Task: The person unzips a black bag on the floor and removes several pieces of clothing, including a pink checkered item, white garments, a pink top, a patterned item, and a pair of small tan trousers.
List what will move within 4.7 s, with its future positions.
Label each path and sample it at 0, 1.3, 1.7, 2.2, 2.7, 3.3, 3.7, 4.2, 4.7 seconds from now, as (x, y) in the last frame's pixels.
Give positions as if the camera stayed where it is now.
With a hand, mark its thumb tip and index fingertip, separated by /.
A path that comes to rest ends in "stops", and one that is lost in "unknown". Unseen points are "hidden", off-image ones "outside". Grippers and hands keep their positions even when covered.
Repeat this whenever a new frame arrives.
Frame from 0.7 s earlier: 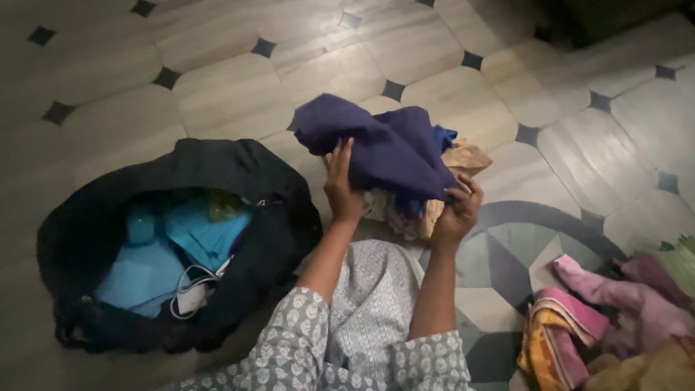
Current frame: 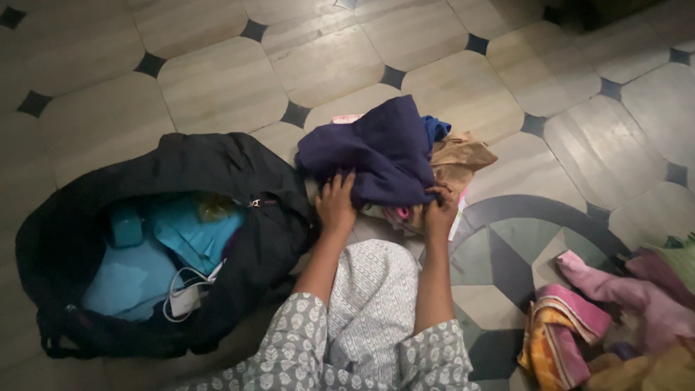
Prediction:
left hand: (349, 204)/(352, 172) (366, 212)/(356, 178) (384, 208)/(377, 182) (387, 209)/(383, 187) (329, 226)/(320, 200) (237, 269)/(220, 245) (208, 264)/(184, 247) (189, 237)/(164, 232) (175, 225)/(168, 213)
right hand: (431, 197)/(428, 192) (437, 200)/(434, 188) (444, 196)/(446, 185) (431, 190)/(430, 179) (351, 200)/(345, 192) (253, 238)/(236, 234) (210, 251)/(196, 247) (199, 245)/(191, 237) (182, 241)/(186, 216)

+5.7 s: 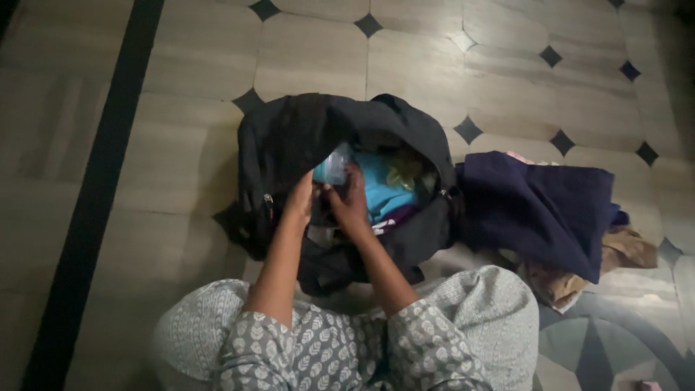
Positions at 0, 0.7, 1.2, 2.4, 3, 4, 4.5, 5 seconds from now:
round teal plastic container: (331, 166) (341, 167) (284, 166) (190, 219) (179, 217) stops
left hand: (310, 163)/(321, 163) (309, 164)/(330, 161) (246, 169)/(271, 162) (168, 216)/(178, 214) (163, 208)/(158, 206) (263, 187)/(252, 173) (322, 203)/(307, 188) (293, 204)/(280, 198)
right hand: (326, 187)/(346, 167) (341, 193)/(373, 160) (283, 199)/(312, 145) (213, 226)/(209, 198) (213, 236)/(212, 216) (299, 202)/(302, 187) (325, 209)/(326, 195) (321, 216)/(324, 200)

